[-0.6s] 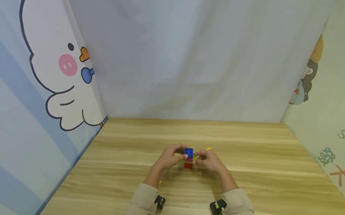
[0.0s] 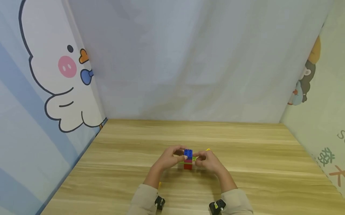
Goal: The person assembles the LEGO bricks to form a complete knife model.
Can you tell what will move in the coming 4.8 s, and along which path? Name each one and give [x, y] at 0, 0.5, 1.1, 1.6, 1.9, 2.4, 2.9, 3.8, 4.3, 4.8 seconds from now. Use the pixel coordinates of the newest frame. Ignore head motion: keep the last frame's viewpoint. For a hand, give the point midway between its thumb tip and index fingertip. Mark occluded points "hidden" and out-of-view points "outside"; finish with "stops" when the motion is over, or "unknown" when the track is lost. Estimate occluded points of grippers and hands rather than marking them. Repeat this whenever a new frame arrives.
right hand: [191, 156] [191, 157] [191, 157] [191, 157] [191, 157] [190, 155] [197, 151] [207, 148] [207, 149] [206, 151]

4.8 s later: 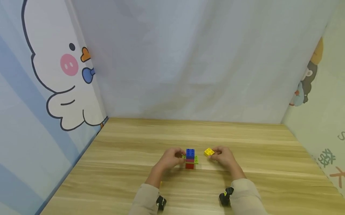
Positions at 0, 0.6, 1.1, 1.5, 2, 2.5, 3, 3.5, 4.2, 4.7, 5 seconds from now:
yellow square LEGO brick: [209, 152] [209, 151] [208, 152] [206, 152] [202, 150] [196, 149] [192, 149] stops
right hand: [207, 151] [207, 149] [205, 151] [203, 149] [198, 147] [193, 146] [190, 146] [188, 145] stops

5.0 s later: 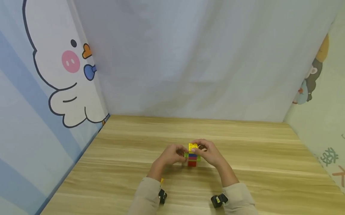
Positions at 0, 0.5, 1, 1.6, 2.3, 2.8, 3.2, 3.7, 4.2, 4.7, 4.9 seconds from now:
left hand: [185, 154] [185, 153] [184, 153] [184, 153] [184, 153] [185, 153] [185, 153] [182, 154] [179, 157] [173, 163] [170, 164]
right hand: [188, 145] [189, 144] [191, 145] [192, 149] [191, 153] stops

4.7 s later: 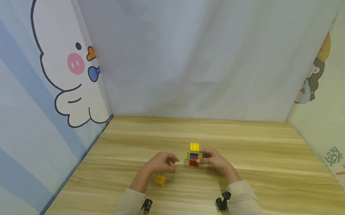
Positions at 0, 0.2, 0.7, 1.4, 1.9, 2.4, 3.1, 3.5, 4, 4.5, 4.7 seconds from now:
orange-yellow sloped LEGO brick: [160, 180] [160, 180] [160, 180] [161, 180] [161, 180] [162, 180] [162, 180] [162, 176] [167, 170] [171, 164] [173, 163]
left hand: [175, 162] [172, 163] [167, 168] [159, 171] [159, 174] [158, 176] [160, 178] [160, 173] [165, 168] [169, 163] [170, 162]

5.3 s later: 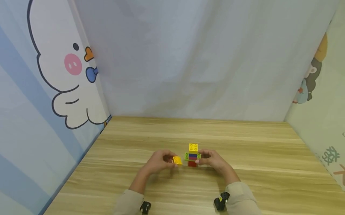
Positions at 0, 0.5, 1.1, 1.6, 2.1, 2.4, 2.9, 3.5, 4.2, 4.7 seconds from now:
orange-yellow sloped LEGO brick: [177, 161] [181, 157] [183, 150] [185, 145] [189, 144] [190, 143] [192, 144] stops
left hand: [175, 158] [177, 154] [180, 147] [181, 142] [185, 140] [186, 140] [188, 140] [190, 141] stops

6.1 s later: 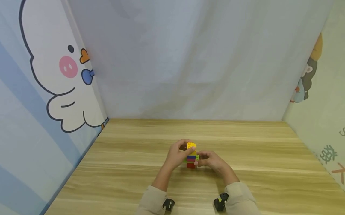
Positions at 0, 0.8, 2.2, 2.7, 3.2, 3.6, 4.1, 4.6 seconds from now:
stack of red, green, pink and blue LEGO bricks: [191, 161] [191, 160] [191, 153] [192, 153] [191, 154] [192, 155] [191, 157] [191, 158]
yellow square LEGO brick: [192, 153] [192, 151] [191, 141] [191, 140] [191, 141] [191, 142] [190, 144] [191, 146]
orange-yellow sloped LEGO brick: [191, 146] [191, 145] [190, 135] [191, 135] [190, 137] [191, 139] [190, 140] [191, 143]
left hand: [191, 143] [190, 141] [186, 134] [186, 136] [185, 139] [186, 141] [185, 142] [186, 144]
right hand: [191, 156] [191, 154] [190, 144] [191, 145] [191, 147] [191, 148] [190, 149] [190, 151]

